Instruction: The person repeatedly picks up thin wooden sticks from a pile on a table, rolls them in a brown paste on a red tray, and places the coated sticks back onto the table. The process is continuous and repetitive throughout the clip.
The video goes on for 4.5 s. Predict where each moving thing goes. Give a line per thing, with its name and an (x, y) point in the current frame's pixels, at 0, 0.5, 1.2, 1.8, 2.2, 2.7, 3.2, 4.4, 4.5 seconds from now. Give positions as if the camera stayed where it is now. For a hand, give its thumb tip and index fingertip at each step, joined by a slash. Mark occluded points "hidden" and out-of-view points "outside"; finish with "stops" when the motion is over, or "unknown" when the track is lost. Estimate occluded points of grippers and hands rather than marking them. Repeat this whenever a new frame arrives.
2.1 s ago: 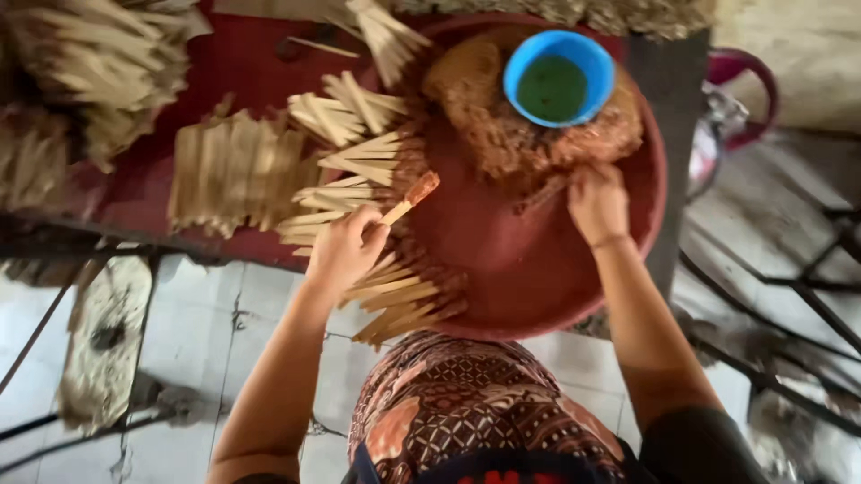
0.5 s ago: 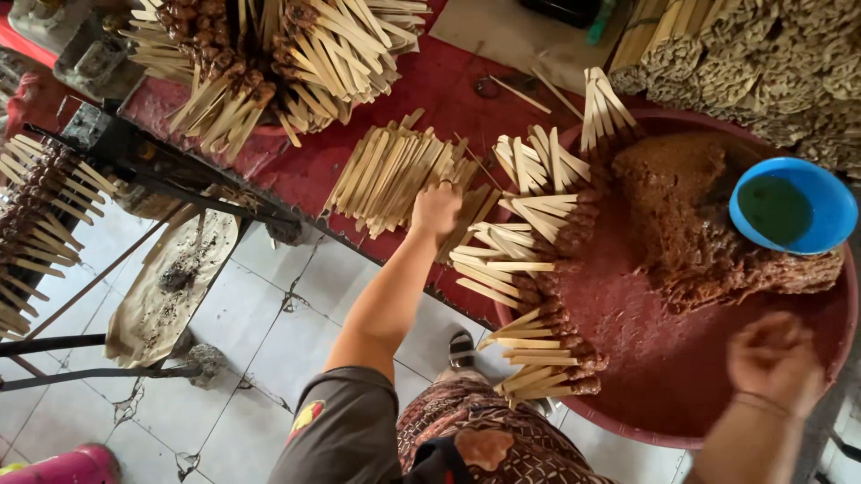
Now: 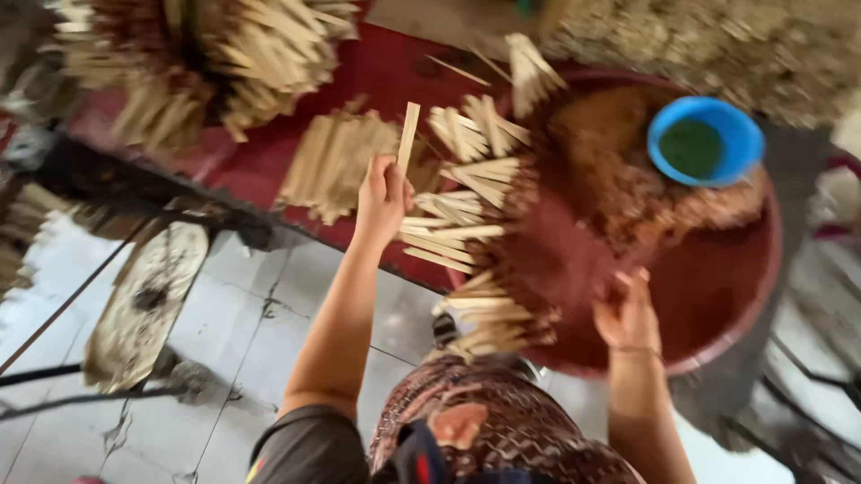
flat wooden skewer stick: (406, 145) (600, 288) (634, 268) (636, 280) (624, 291) (628, 270) (478, 264) hidden hidden
left hand: (394, 177)/(398, 171) (581, 297)/(585, 301) (599, 288)/(592, 287) (616, 293)/(610, 309) (607, 300)/(602, 313) (612, 289)/(605, 275) (471, 276)/(473, 263) (390, 193)/(394, 191) (403, 206)/(401, 197)
right hand: (628, 275)/(619, 272) (667, 247)/(635, 234) (725, 247)/(677, 244) (713, 231)/(681, 240) (707, 240)/(665, 251) (709, 223)/(680, 237) (692, 116)/(737, 69) (623, 266)/(623, 270) (618, 274)/(629, 285)

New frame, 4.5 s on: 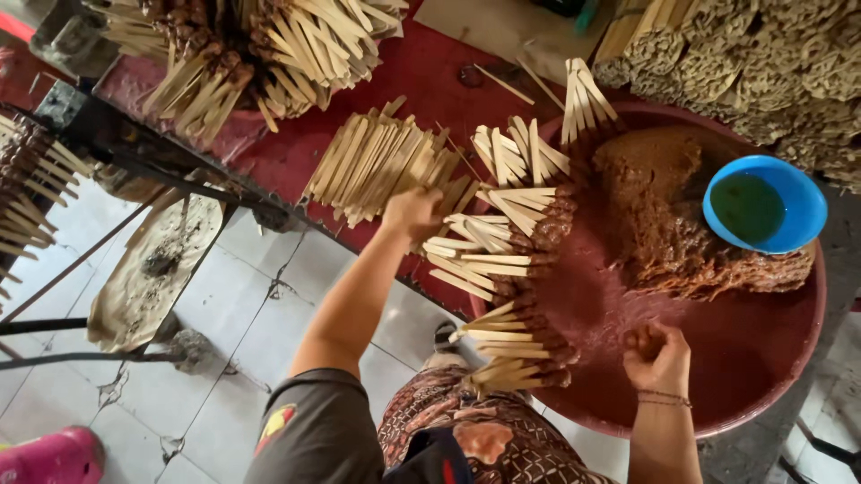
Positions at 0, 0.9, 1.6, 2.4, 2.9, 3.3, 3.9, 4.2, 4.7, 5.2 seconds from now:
flat wooden skewer stick: hidden (552, 272) (649, 334) (663, 347) (558, 270) (497, 267) hidden hidden hidden hidden
flat wooden skewer stick: hidden hidden hidden hidden hidden hidden hidden hidden (471, 210) (652, 349)
left hand: (440, 218)/(439, 208) (532, 295)/(536, 302) (630, 349)/(628, 351) (630, 357)/(620, 362) (534, 290)/(538, 276) (493, 285)/(499, 278) (441, 221)/(450, 203) (449, 194)/(448, 199) (456, 240)/(461, 260) (623, 359)/(622, 361)
right hand: (651, 328)/(662, 343) (632, 311)/(624, 306) (689, 315)/(690, 290) (749, 313)/(716, 317) (665, 283)/(669, 274) (636, 291)/(652, 277) (662, 327)/(671, 308) (722, 280)/(732, 274) (704, 315)/(705, 318) (705, 319)/(697, 298)

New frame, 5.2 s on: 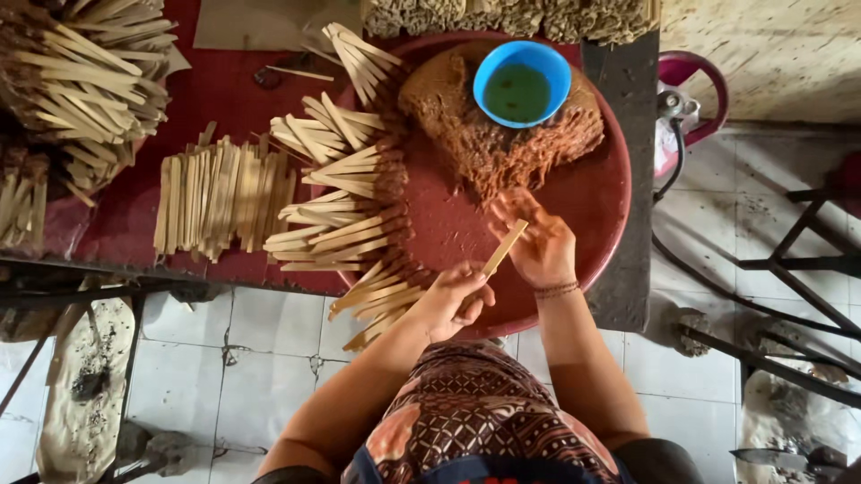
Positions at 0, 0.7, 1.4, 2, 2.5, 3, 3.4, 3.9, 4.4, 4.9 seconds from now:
flat wooden skewer stick: (502, 251) (521, 226) (500, 228) (385, 254) hidden hidden hidden hidden hidden hidden
flat wooden skewer stick: hidden hidden hidden hidden hidden hidden (223, 217) (474, 321) (515, 243) (526, 238)
left hand: (481, 271)/(485, 273) (496, 249)/(494, 246) (481, 245)/(486, 241) (375, 265)/(377, 256) (234, 201)/(241, 195) (278, 211)/(289, 210) (219, 216)/(219, 210) (465, 346)/(467, 345) (506, 262)/(507, 263) (508, 264)/(508, 257)
right hand: (530, 206)/(519, 192) (596, 191)/(526, 183) (553, 173)/(535, 186) (518, 204)/(522, 190) (516, 211)/(512, 215) (554, 160)/(559, 156) (562, 176)/(563, 172) (515, 219)/(510, 210) (544, 198)/(531, 185) (607, 196)/(537, 185)

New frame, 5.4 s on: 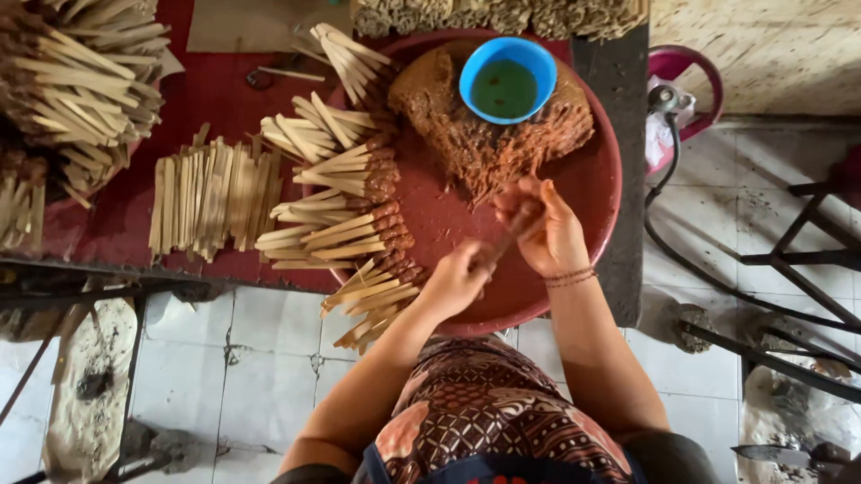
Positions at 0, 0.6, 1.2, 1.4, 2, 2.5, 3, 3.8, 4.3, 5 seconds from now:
flat wooden skewer stick: (506, 242) (383, 257) (365, 260) (366, 262) hidden hidden hidden hidden hidden hidden
flat wooden skewer stick: hidden hidden hidden hidden hidden (250, 202) (335, 216) (500, 243) (522, 237) (415, 241)
left hand: (494, 260)/(490, 261) (371, 274)/(382, 260) (349, 294)/(371, 282) (343, 295)/(350, 293) (204, 265)/(213, 257) (237, 223)/(258, 226) (331, 241)/(343, 248) (490, 265)/(493, 267) (502, 269)/(510, 261) (409, 265)/(409, 253)
right hand: (550, 176)/(530, 185) (526, 184)/(534, 178) (538, 192)/(536, 201) (534, 199)/(525, 205) (533, 184)/(545, 184) (535, 168)/(540, 157) (501, 206)/(496, 210) (521, 214)/(515, 197) (576, 193)/(518, 186) (539, 166)/(542, 158)

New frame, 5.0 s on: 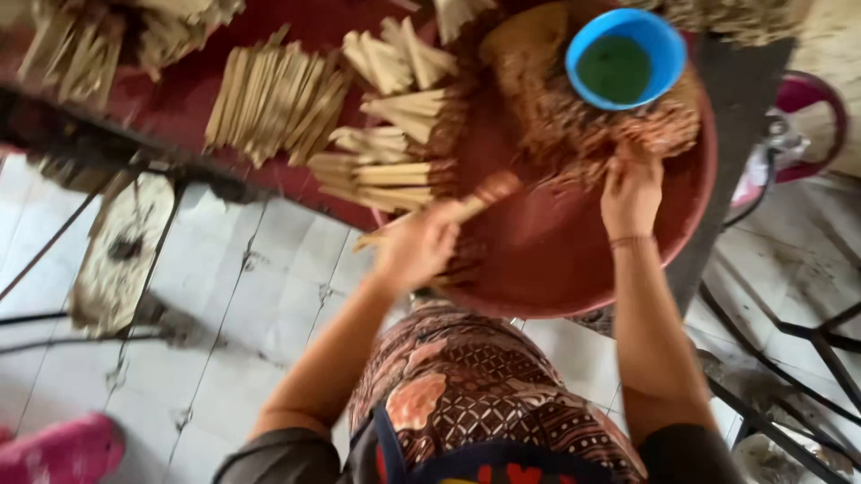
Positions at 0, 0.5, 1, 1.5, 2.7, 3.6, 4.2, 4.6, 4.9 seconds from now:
flat wooden skewer stick: (471, 204) (421, 226) hidden hidden hidden hidden hidden hidden hidden
flat wooden skewer stick: hidden hidden hidden (333, 102) (561, 255) (585, 226) (573, 248) (562, 214) (480, 238)
left hand: (457, 226)/(461, 214) (416, 230)/(420, 226) (288, 120)/(296, 110) (314, 119)/(322, 103) (544, 271)/(556, 275) (565, 260)/(568, 253) (561, 262)/(565, 266) (541, 234)/(534, 226) (467, 260)/(458, 248)
right hand: (620, 163)/(626, 155) (593, 174)/(608, 168) (585, 219)/(583, 204) (627, 158)/(625, 167) (616, 190)/(588, 196) (651, 190)/(582, 185) (640, 177)/(609, 204) (666, 146)/(633, 156) (656, 86)/(661, 61)

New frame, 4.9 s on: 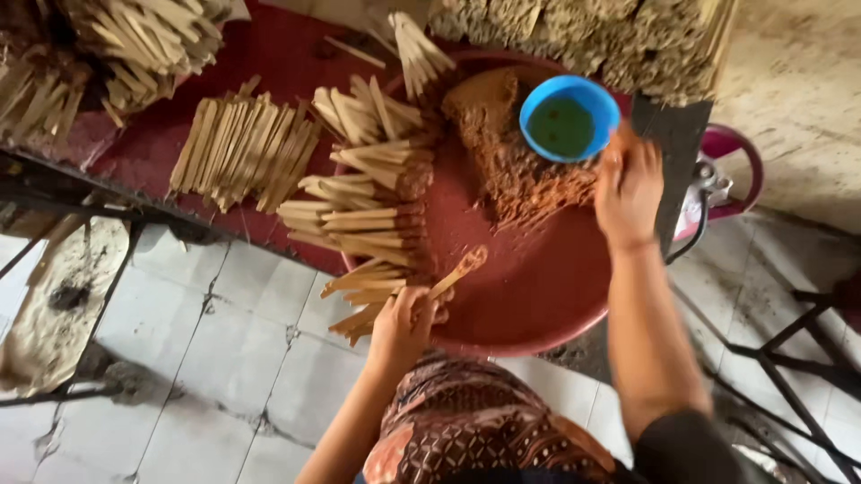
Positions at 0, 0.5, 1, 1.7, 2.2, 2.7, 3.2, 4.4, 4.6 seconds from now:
flat wooden skewer stick: (451, 278) (429, 303) (440, 336) stops
flat wooden skewer stick: hidden hidden hidden hidden hidden (408, 211) (531, 284) (553, 297) (556, 293)
left hand: (439, 300)/(430, 288) (413, 331)/(410, 322) (447, 358)/(441, 335) (246, 176)/(247, 163) (288, 169)/(298, 159) (383, 235)/(389, 231) (518, 303)/(520, 305) (538, 303)/(544, 318) (541, 308)/(541, 315)
right hand: (602, 143)/(605, 121) (652, 109)/(644, 113) (583, 215)/(588, 212) (602, 217)/(617, 201) (610, 217)/(605, 208) (547, 247)/(537, 246) (577, 240)/(553, 237) (624, 229)/(590, 256) (606, 235)/(582, 240)

